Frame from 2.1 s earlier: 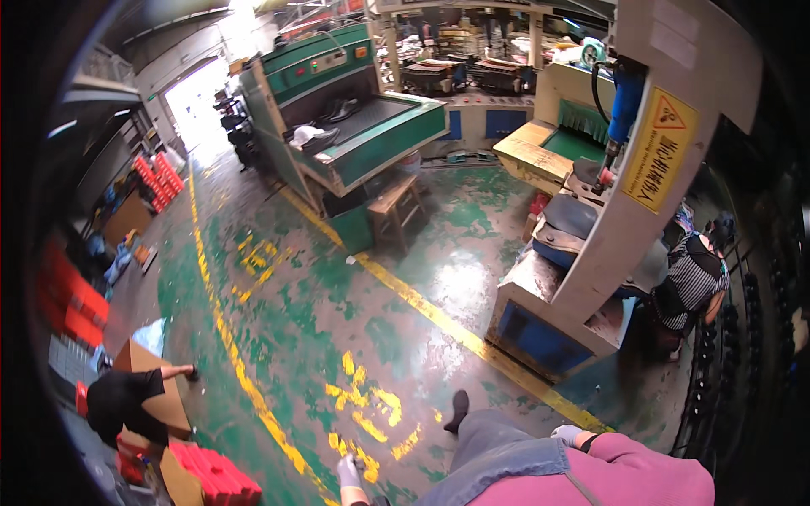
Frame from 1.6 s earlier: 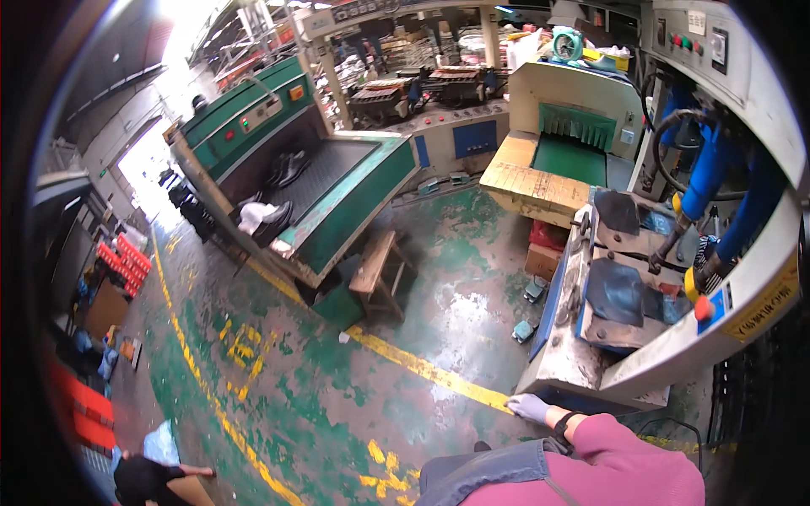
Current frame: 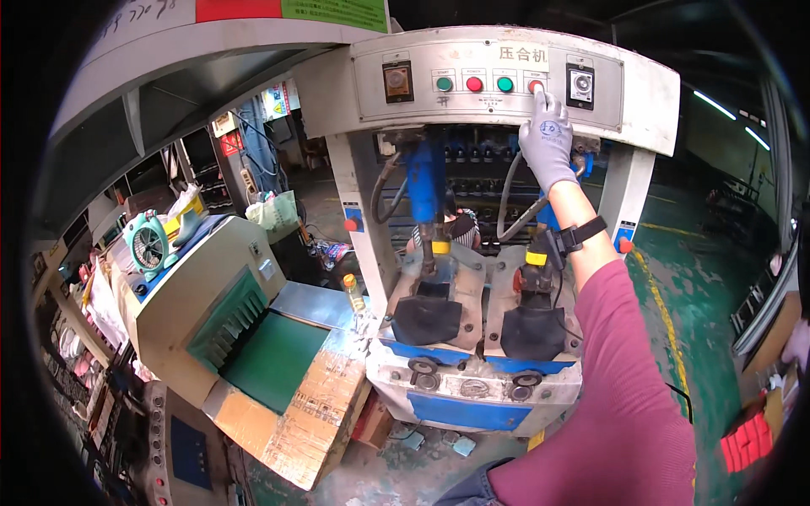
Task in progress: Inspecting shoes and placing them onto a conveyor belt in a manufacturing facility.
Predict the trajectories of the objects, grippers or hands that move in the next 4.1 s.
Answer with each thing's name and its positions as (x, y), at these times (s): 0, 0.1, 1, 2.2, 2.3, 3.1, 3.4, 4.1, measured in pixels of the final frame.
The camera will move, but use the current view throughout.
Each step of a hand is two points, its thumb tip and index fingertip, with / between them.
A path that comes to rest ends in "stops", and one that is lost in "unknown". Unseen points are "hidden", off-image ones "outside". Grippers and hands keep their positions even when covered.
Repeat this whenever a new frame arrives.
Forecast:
right hand: (529, 121)/(541, 87) (532, 121)/(541, 87) (434, 444)/(437, 439) (306, 463)/(305, 432) (306, 464)/(306, 430) (310, 467)/(310, 436) stops

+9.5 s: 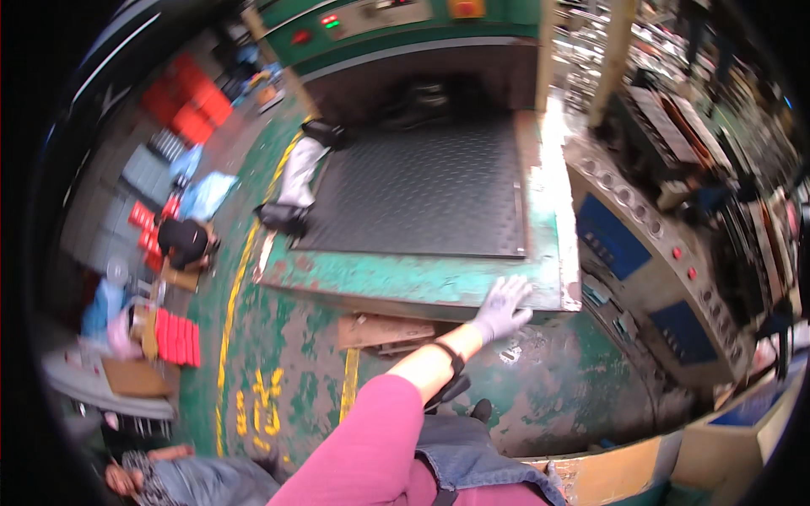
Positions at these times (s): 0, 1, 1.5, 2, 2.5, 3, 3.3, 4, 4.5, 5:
left hand: (524, 313)/(524, 288) (302, 456)/(307, 455) (272, 444)/(280, 447) (231, 385)/(238, 388) (220, 316)/(225, 321) (237, 220)/(241, 226) (242, 195)/(244, 201) (250, 176)/(253, 180) (241, 190)/(244, 192) (260, 138)/(263, 140)
right hand: (530, 479)/(540, 478) (279, 296)/(272, 280) (263, 281)/(263, 259) (278, 285)/(285, 260) (285, 297)/(290, 271) (260, 287)/(267, 281) (233, 320)/(233, 326) (280, 216)/(284, 217) (284, 172)/(289, 177) (307, 136)/(310, 142)

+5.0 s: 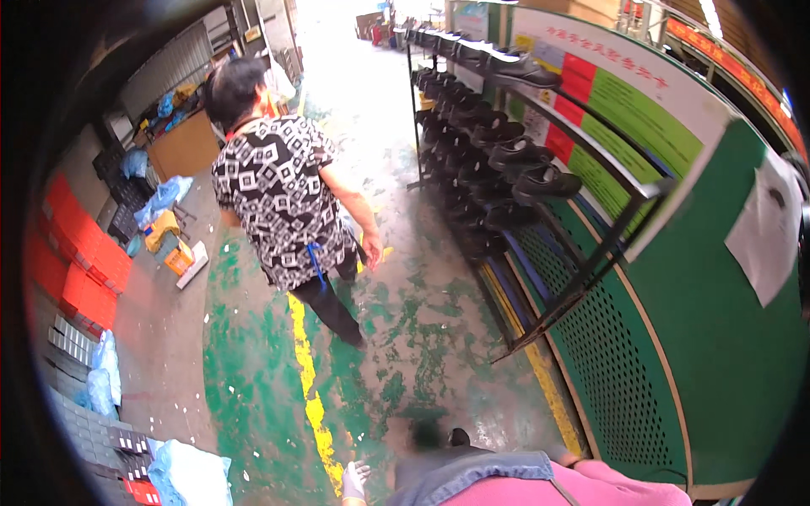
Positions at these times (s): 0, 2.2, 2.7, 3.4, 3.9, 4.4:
right hand: (531, 453)/(535, 455) (400, 164)/(400, 167) (390, 141)/(392, 142) (437, 88)/(445, 86) (440, 101)/(450, 100) (445, 104)/(453, 103)

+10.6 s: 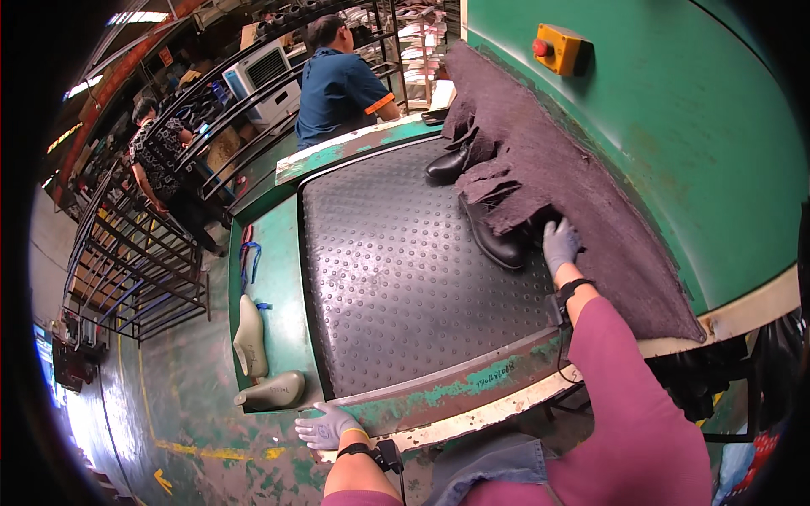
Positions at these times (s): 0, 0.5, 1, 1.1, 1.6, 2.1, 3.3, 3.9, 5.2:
purple-grey fringed cloth curtain: (557, 190) (577, 188) hidden hidden hidden hidden (566, 177) stops

